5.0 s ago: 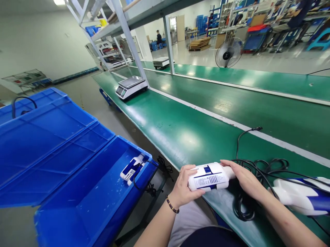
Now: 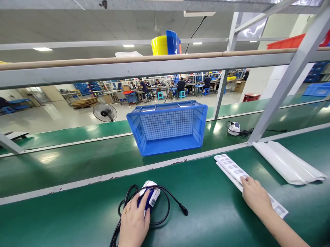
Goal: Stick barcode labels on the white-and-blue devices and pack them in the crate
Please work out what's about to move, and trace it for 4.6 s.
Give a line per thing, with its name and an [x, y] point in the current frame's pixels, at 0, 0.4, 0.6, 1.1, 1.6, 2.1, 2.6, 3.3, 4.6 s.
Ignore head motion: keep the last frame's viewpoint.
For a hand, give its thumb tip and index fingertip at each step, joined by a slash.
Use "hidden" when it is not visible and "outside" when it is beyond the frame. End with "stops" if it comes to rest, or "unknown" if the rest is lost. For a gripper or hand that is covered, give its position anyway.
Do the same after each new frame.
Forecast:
white-and-blue corded device: [146, 198] [147, 198] [141, 200] [140, 216] [136, 220] stops
light blue plastic crate: [168, 128] [168, 128] [168, 128] [168, 128] [136, 137] [78, 174] [32, 201] outside outside
sheet of barcode labels: [250, 185] [249, 187] [238, 188] [212, 183] [212, 183] [212, 183] [212, 183] [244, 195] [242, 201]
left hand: [144, 207]/[147, 191] [143, 208]/[148, 192] [134, 213]/[142, 196] [128, 224]/[124, 205] outside/[80, 239] outside/[105, 236] outside/[79, 243] [197, 233]/[197, 212] [220, 229]/[204, 197]
right hand: [247, 188]/[242, 180] [229, 178]/[238, 170] [229, 191]/[227, 175] [184, 141]/[191, 134] [165, 137]/[168, 135] [114, 149]/[118, 149] unknown

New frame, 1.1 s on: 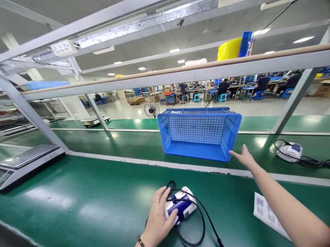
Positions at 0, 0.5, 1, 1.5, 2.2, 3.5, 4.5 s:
light blue plastic crate: [199, 134] [181, 134] [140, 153] [117, 162] [77, 178] stops
sheet of barcode labels: [273, 218] [273, 218] [273, 218] [273, 218] outside outside outside
left hand: [171, 208]/[169, 191] [138, 209]/[136, 200] [154, 223]/[152, 208] [139, 215]/[136, 202] outside/[249, 237] outside/[255, 225] [233, 215]/[234, 229]
right hand: [230, 150]/[240, 144] [208, 141]/[211, 139] [163, 141]/[164, 141] unknown

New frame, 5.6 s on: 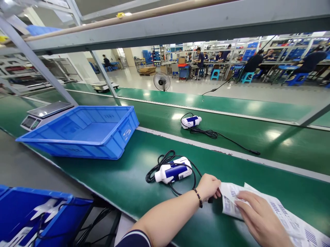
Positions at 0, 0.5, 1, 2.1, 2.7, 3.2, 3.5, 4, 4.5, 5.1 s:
white-and-blue corded device: [174, 171] [174, 171] [139, 150] [135, 150] stops
white-and-blue corded device: [191, 122] [191, 122] [178, 121] [179, 171] [169, 187] [169, 196] [171, 193] [172, 194] stops
sheet of barcode labels: [268, 214] [238, 191] stops
barcode label: hidden [235, 118] [181, 99] [145, 119] [147, 168] [149, 220] [160, 202] hidden hidden [166, 202]
left hand: [220, 182]/[221, 189] [208, 188]/[215, 175] [158, 155]/[161, 148] [156, 167]/[181, 173] [152, 212]/[154, 184] [152, 217]/[147, 195] [148, 216]/[145, 197] stops
right hand: [243, 209]/[238, 205] [224, 148]/[235, 130] [174, 111]/[178, 108] [152, 144]/[155, 126] unknown

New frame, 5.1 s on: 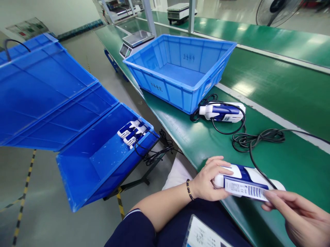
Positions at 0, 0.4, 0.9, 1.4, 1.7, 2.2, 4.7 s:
left hand: [234, 194]/[234, 176] [234, 196]/[235, 177] [237, 189]/[234, 177] [238, 200]/[234, 174] [236, 201]/[233, 173] [230, 191]/[233, 175] [215, 151]/[223, 148]
right hand: [266, 196]/[268, 193] [264, 195]/[267, 192] [263, 196]/[266, 193] [264, 194]/[266, 194] [276, 195]/[277, 186] [194, 170]/[202, 149] outside

